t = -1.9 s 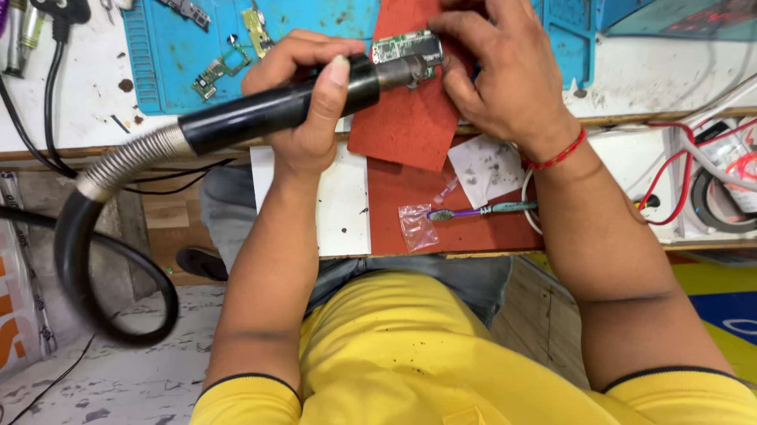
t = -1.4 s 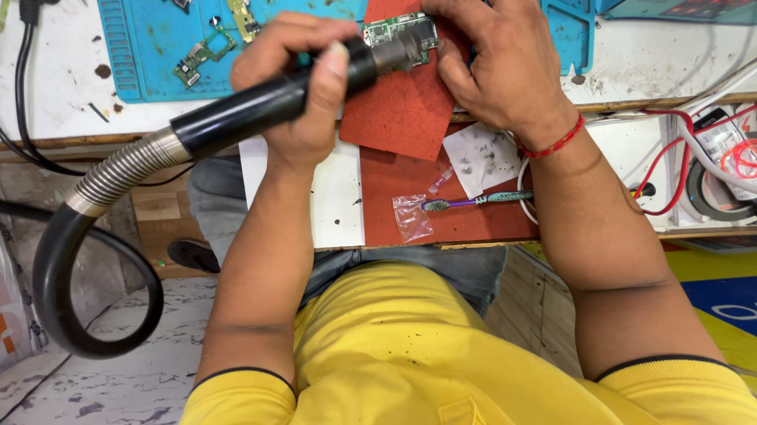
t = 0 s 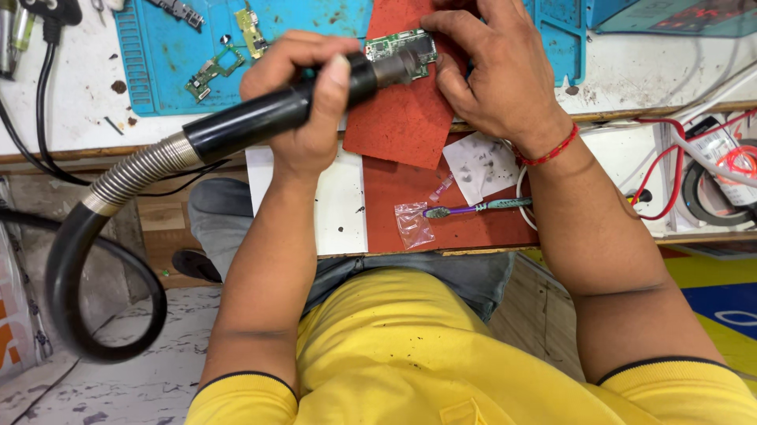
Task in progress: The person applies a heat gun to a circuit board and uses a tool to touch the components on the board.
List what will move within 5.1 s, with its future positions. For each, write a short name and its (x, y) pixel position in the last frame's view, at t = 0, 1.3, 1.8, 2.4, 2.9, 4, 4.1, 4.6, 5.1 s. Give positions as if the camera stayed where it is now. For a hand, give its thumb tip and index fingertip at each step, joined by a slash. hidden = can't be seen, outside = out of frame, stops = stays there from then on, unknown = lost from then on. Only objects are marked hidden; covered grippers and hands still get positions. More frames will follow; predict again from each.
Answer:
black heat gun with hose: (279, 111) (277, 98) (287, 108) (272, 103) (281, 108) (270, 96) (277, 103) (260, 98) (260, 102)

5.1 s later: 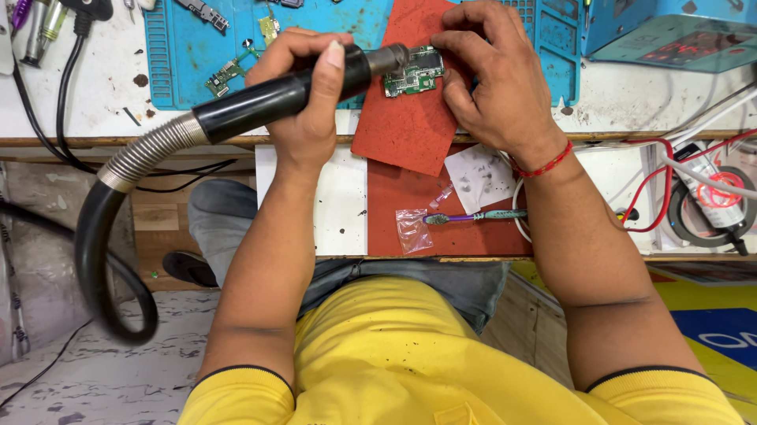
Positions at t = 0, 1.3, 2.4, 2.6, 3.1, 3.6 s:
black heat gun with hose: (279, 98) (288, 101) (293, 105) (287, 102) (293, 104) (287, 99)

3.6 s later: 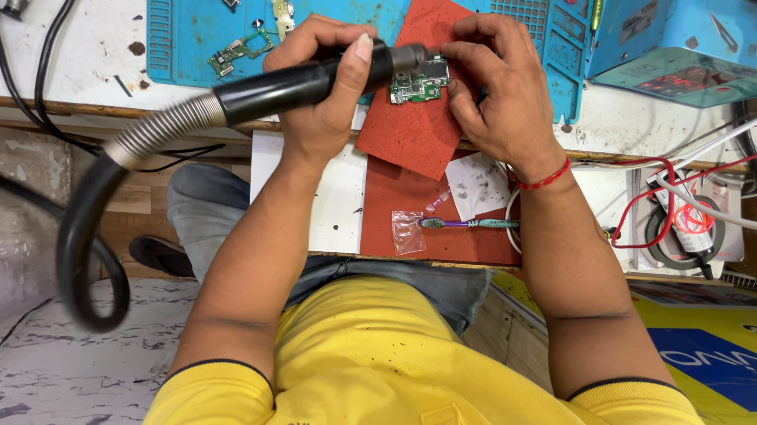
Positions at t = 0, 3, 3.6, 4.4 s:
black heat gun with hose: (300, 85) (277, 67) (287, 74) (293, 84)
green circuit board with black chip: (419, 78) (430, 57) stops
left hand: (370, 52)/(367, 51) (346, 27)/(342, 36) (356, 37)/(355, 39) (357, 45)/(356, 46)
right hand: (462, 86)/(451, 55) (452, 90)/(464, 40) (451, 91)/(460, 33) (456, 87)/(459, 29)

